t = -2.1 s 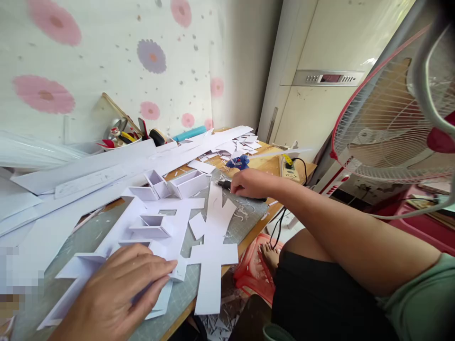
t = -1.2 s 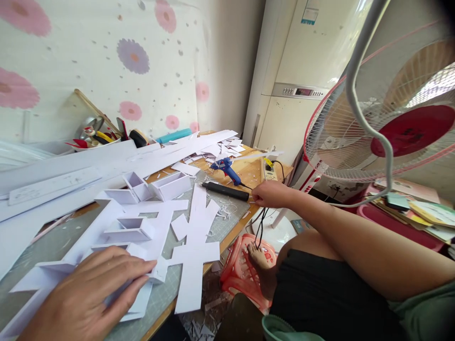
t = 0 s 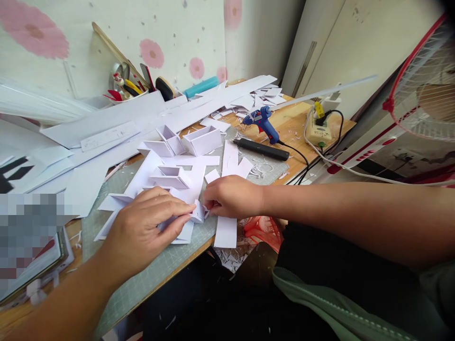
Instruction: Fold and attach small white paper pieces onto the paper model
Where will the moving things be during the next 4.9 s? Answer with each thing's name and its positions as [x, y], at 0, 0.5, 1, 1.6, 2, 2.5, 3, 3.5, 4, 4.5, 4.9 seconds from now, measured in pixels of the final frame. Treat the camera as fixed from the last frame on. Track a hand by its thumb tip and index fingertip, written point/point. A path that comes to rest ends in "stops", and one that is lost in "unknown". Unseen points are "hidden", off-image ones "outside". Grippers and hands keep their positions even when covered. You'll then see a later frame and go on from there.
small white paper piece: [205, 209] [206, 207] [207, 203] [207, 211] [203, 211] [200, 208] [197, 209] [196, 207] [193, 212] stops
left hand: [188, 214]/[197, 213] [186, 214]/[196, 212] [186, 213]/[196, 210] [186, 214]/[197, 211] [186, 214]/[196, 211] [186, 214]/[196, 212] [187, 213]/[192, 208] [181, 212]/[187, 204] [178, 211]/[184, 209] [177, 211]/[181, 215] [177, 209]/[181, 215]
right hand: [213, 211]/[211, 212] [212, 206]/[211, 207] [214, 199]/[211, 201] [212, 212]/[211, 211] [207, 213]/[207, 211] [202, 209]/[206, 209] [198, 209]/[205, 207] [199, 211]/[204, 204] [199, 212]/[203, 209] stops

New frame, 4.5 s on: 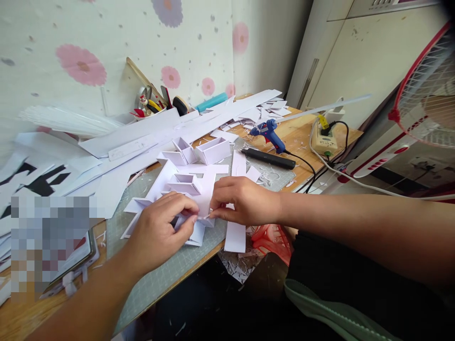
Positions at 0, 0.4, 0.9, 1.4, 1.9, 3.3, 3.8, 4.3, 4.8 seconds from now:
small white paper piece: [205, 217] [205, 216] [207, 213] [213, 195] [206, 215] [210, 206] [218, 198] [220, 191] [222, 185]
left hand: [192, 214]/[195, 217] [192, 212]/[195, 217] [193, 212]/[195, 219] [192, 214]/[193, 221] [192, 213]/[194, 220] [189, 221]/[193, 221] [190, 225]/[196, 222] [197, 225]/[203, 219] [191, 223]/[199, 219]
right hand: [210, 215]/[216, 214] [210, 215]/[217, 215] [211, 213]/[217, 214] [215, 195]/[223, 196] [210, 212]/[217, 213] [216, 202]/[219, 206] [219, 201]/[219, 205] unknown

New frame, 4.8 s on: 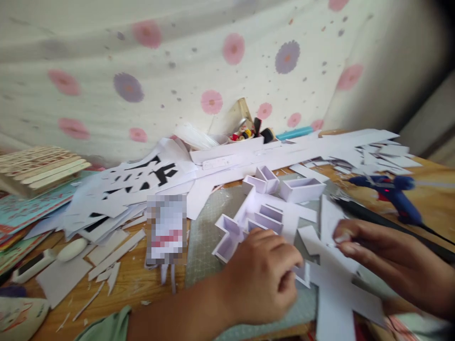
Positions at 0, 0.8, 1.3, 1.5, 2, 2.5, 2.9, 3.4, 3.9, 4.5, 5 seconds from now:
small white paper piece: [337, 243] [311, 260] [309, 270] [309, 274] [312, 276] [310, 277] [313, 279] [330, 262] [323, 271] [315, 270] [317, 269]
left hand: [287, 272]/[297, 272] [293, 264]/[310, 258] [295, 265]/[310, 260] [294, 265]/[310, 260] [297, 265]/[311, 260] [298, 265]/[310, 261] [298, 265]/[309, 260] [293, 263]/[308, 250] [324, 286]/[318, 267] [307, 271]/[316, 275] [309, 272]/[317, 269]
right hand: [333, 248]/[336, 258] [312, 262]/[320, 267] [310, 273]/[321, 280] [309, 278]/[322, 286] [314, 280]/[325, 286] [313, 282]/[322, 288] [314, 284]/[327, 288] [337, 270]/[335, 270] [339, 277]/[338, 283] [332, 275]/[331, 283] [330, 274]/[334, 282]

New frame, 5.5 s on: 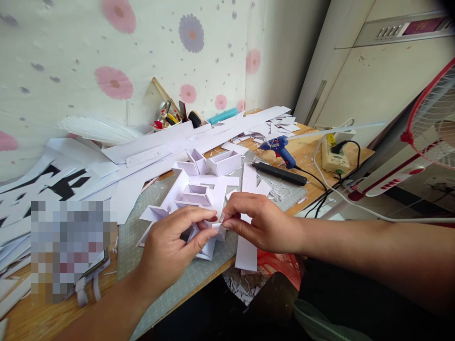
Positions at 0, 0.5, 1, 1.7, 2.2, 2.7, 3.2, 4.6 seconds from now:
small white paper piece: [216, 224] [215, 222] [214, 228] [224, 213] [218, 231] [218, 233] [220, 232] [216, 231]
left hand: [215, 226]/[216, 216] [218, 228]/[216, 222] [221, 232]/[217, 224] [223, 237]/[219, 227] [218, 233]/[218, 228] [216, 234]/[217, 230] [215, 233]/[219, 234] [212, 229]/[218, 231]
right hand: [224, 224]/[227, 229] [223, 222]/[225, 225] [221, 228]/[222, 230] [227, 215]/[232, 220] [224, 232]/[226, 240] [216, 234]/[229, 244] [217, 232]/[228, 245] [213, 230]/[226, 244]

